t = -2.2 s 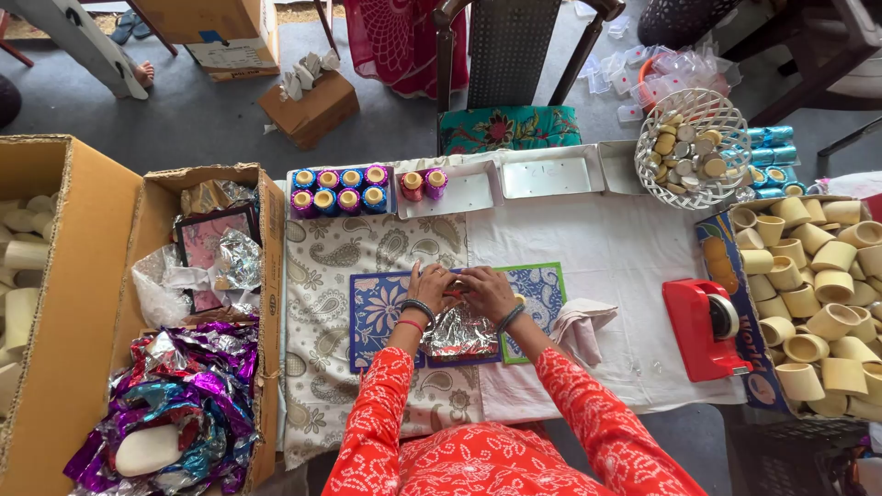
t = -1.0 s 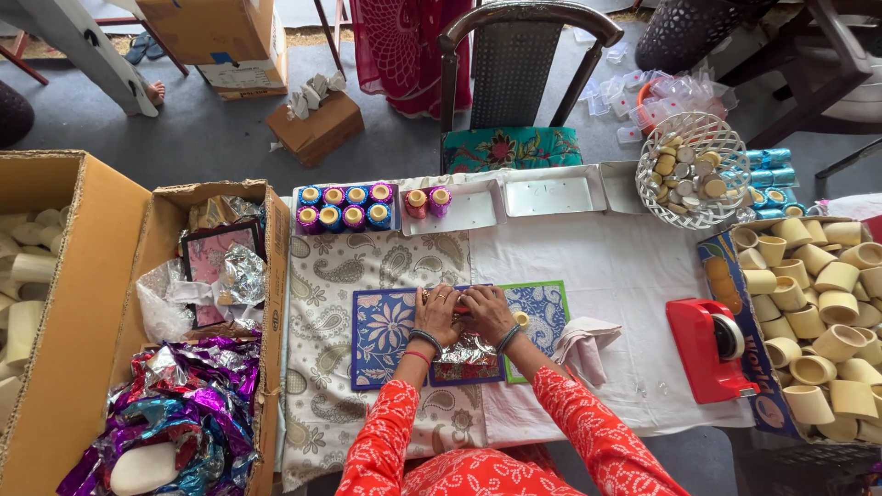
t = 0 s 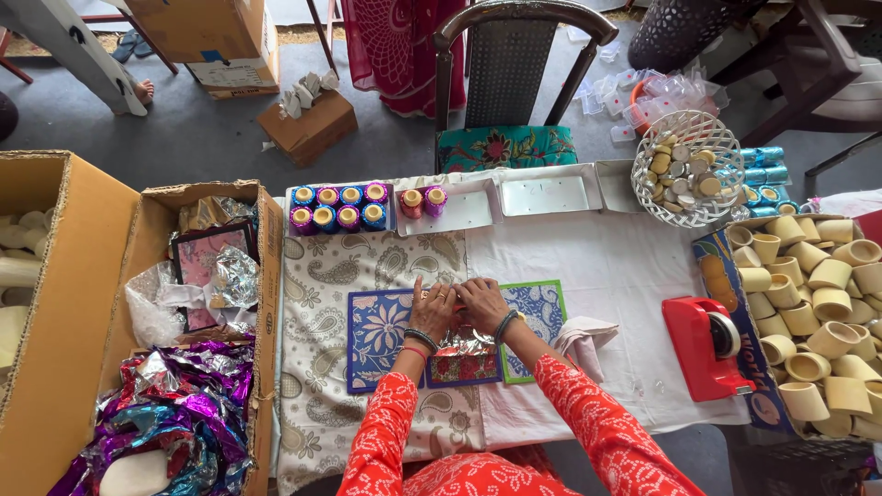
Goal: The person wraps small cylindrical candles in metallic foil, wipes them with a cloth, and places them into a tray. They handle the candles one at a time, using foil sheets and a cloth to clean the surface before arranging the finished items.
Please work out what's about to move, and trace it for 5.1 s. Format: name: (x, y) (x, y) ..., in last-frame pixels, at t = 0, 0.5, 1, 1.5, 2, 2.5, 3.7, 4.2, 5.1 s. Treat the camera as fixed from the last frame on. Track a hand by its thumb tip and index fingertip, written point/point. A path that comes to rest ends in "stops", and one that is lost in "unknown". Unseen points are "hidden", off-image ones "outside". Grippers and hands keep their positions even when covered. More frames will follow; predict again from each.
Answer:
left hand: (451, 302)/(452, 289) (447, 314)/(448, 291) (452, 317)/(450, 310) (443, 332)/(445, 307) (443, 325)/(442, 304) (445, 338)/(445, 310) (413, 333)/(431, 323) (465, 329)/(465, 314) (475, 355)/(456, 314)
right hand: (457, 317)/(454, 284) (453, 316)/(451, 288) (457, 318)/(454, 299) (457, 335)/(456, 308) (452, 328)/(445, 300) (456, 331)/(454, 308) (472, 334)/(456, 328) (458, 337)/(452, 327) (475, 356)/(470, 336)

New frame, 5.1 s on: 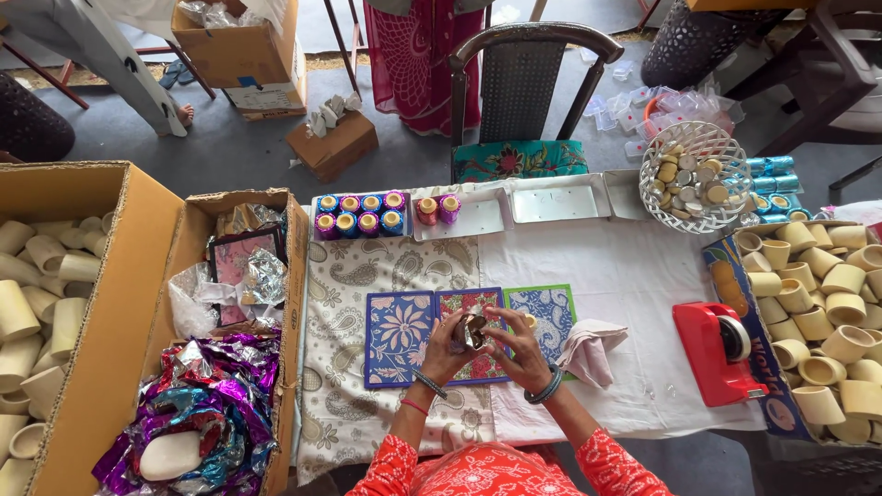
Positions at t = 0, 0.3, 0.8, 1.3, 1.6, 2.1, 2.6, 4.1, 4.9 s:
candle in red metallic foil: (470, 331) (470, 336) (474, 331) (476, 329) (475, 315) (472, 312) stops
left hand: (486, 352)/(468, 312) (486, 354)/(470, 318) (486, 343)/(468, 314) (492, 344)/(477, 311) (492, 331)/(473, 299) (486, 326)/(470, 296) (488, 322)/(468, 293) (487, 315)/(465, 289) (491, 321)/(470, 292)
right hand: (486, 348)/(481, 330) (479, 353)/(485, 337) (474, 348)/(487, 308) (485, 325)/(494, 309) (478, 310)/(491, 295) (474, 328)/(476, 311) (481, 327)/(479, 311) (483, 313)/(482, 301) (484, 309)/(477, 296)

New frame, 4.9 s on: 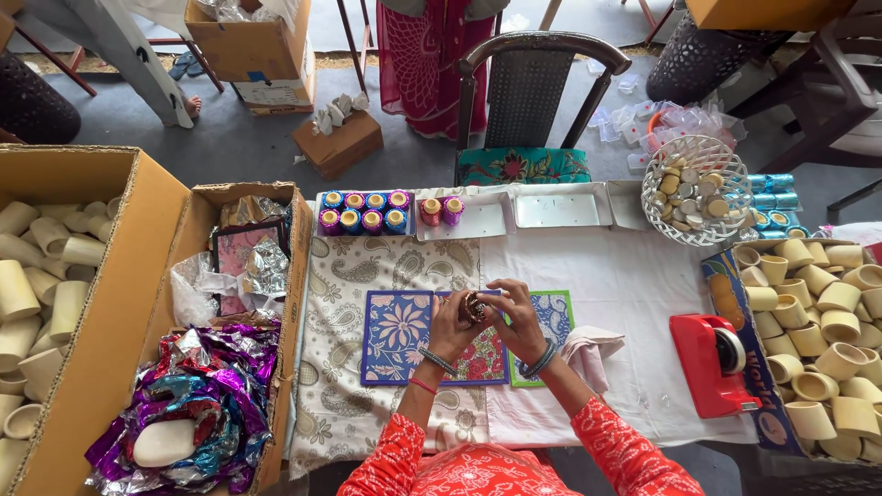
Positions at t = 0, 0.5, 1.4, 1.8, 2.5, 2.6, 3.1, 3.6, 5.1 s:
left hand: (492, 322)/(472, 293) (486, 322)/(468, 293) (444, 285)/(455, 283) (456, 291)/(474, 297) (454, 295)/(468, 298) (455, 295)/(474, 299) (463, 286)/(478, 299) (462, 289)/(472, 296) (466, 293)/(477, 303)
right hand: (486, 310)/(479, 296) (473, 332)/(472, 309) (504, 325)/(501, 304) (487, 318)/(488, 288) (482, 345)/(493, 319) (474, 347)/(486, 320) (480, 318)/(493, 302) (488, 317)/(489, 306) (484, 321)/(492, 311)

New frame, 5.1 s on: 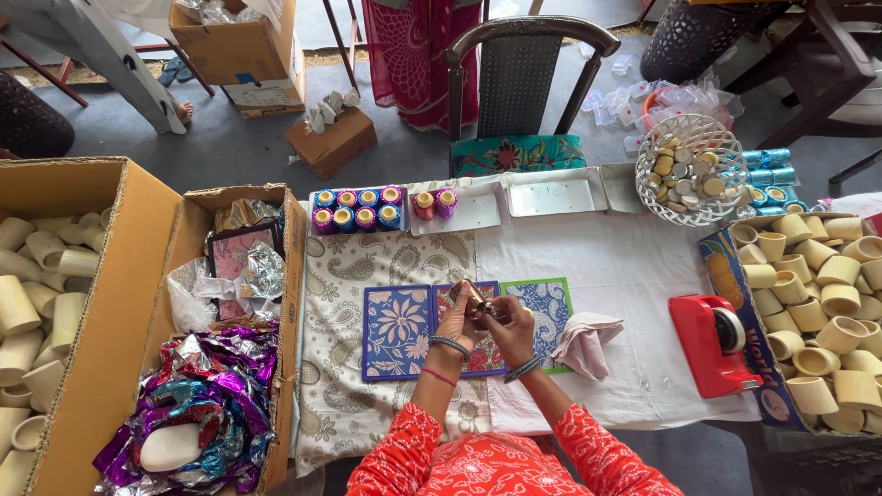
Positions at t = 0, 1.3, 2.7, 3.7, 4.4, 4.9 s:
left hand: (463, 286)/(475, 295) (467, 287)/(480, 292) (469, 290)/(490, 297) (477, 320)/(469, 295) (464, 313)/(464, 301) (476, 318)/(472, 302)
right hand: (481, 313)/(489, 303) (492, 314)/(495, 308) (482, 316)/(476, 286) (486, 314)/(480, 303) (493, 324)/(496, 289) (486, 326)/(484, 294)

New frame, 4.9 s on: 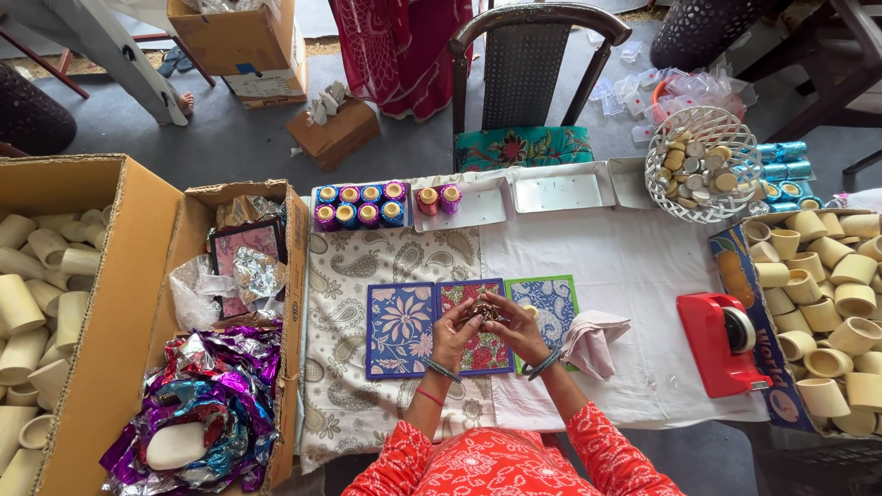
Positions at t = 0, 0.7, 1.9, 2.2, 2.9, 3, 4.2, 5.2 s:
piece of clear tape: hidden hidden hidden hidden hidden hidden (768, 401) (517, 321)
left hand: (477, 316)/(473, 299) (479, 317)/(471, 296) (496, 312)/(484, 293) (479, 316)/(471, 300) (477, 325)/(471, 315) (477, 326)/(469, 316) (476, 324)/(469, 314) (500, 322)/(485, 302)
right hand: (487, 324)/(486, 292) (489, 315)/(483, 296) (558, 300)/(551, 290) (657, 349)/(651, 350) (771, 373)/(771, 371) (771, 373)/(770, 371) (768, 403)/(775, 404) (516, 323)/(525, 322)

